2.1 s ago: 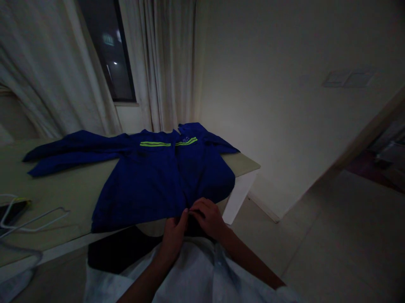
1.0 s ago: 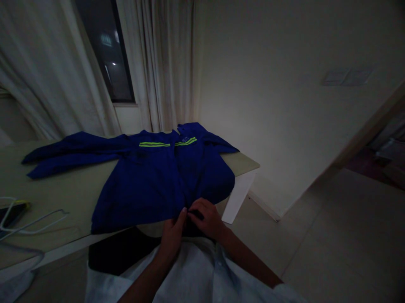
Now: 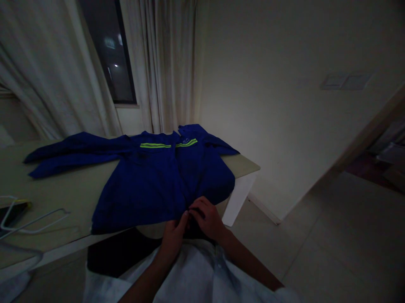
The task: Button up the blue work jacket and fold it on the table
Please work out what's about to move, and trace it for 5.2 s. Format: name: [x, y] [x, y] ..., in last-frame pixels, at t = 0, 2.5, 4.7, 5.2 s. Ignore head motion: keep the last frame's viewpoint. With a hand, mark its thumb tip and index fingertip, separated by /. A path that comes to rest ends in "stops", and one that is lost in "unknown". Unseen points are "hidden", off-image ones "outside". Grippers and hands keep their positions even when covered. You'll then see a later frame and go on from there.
left hand: [190, 210]/[187, 225] [189, 209]/[185, 225] [204, 241]/[208, 244] [190, 212]/[190, 228]

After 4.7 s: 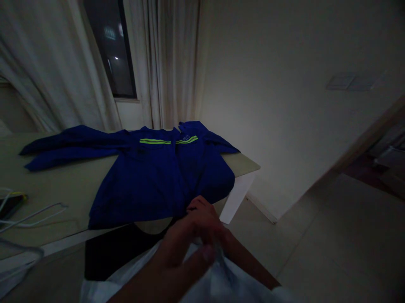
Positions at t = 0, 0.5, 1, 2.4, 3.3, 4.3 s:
left hand: [204, 241]/[206, 243] [189, 210]/[189, 226] [187, 211]/[184, 224] [183, 209]/[179, 225] [184, 209]/[179, 226] [186, 211]/[183, 230]

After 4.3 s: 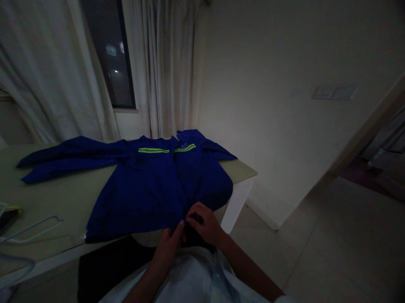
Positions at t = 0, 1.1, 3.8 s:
left hand: [184, 220]/[182, 241] [192, 225]/[186, 244] [183, 223]/[182, 230]
right hand: [187, 219]/[186, 219] [182, 182]/[181, 181] [190, 210]/[192, 203]

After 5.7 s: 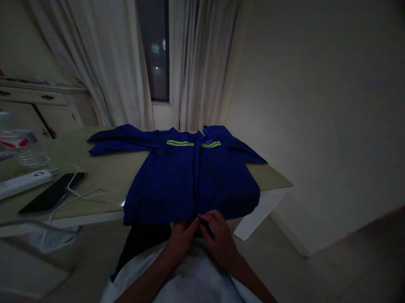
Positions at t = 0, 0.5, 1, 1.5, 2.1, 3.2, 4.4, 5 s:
blue work jacket with reflective stripes: [192, 175] [192, 174] [191, 175] [196, 170] [194, 167] stops
left hand: [200, 218]/[200, 219] [200, 216]/[198, 227] [216, 222]/[222, 224] [195, 145]/[194, 143] [194, 148]/[193, 145] [194, 148]/[193, 144] [194, 147]/[194, 145] [180, 135]/[181, 139]
right hand: [202, 225]/[197, 216] [204, 222]/[199, 216] [207, 162]/[207, 158] [198, 140]/[200, 140] [192, 142]/[191, 143] [197, 133]/[201, 130] [261, 135]/[264, 135] [222, 156]/[217, 147]

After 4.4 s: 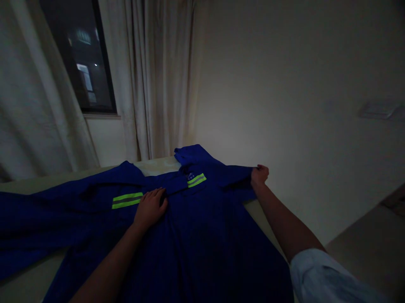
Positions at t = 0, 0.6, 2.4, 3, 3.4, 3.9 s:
blue work jacket with reflective stripes: [177, 231] [173, 237] [164, 230] [176, 233] [175, 230] [177, 233]
left hand: [166, 198]/[166, 190] [138, 187]/[140, 188] [35, 171]/[4, 160] [137, 217]/[159, 202] [157, 217]/[176, 202] [147, 194]/[145, 196]
right hand: [252, 161]/[254, 160] [211, 200]/[202, 186] [212, 196]/[206, 185] [207, 196]/[208, 177] [178, 179]/[192, 162] [213, 169]/[218, 167]

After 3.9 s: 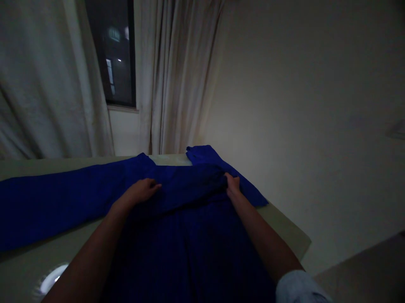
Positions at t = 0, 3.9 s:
blue work jacket with reflective stripes: [185, 227] [250, 204]
left hand: [162, 186]/[159, 188] [215, 248]/[207, 228]

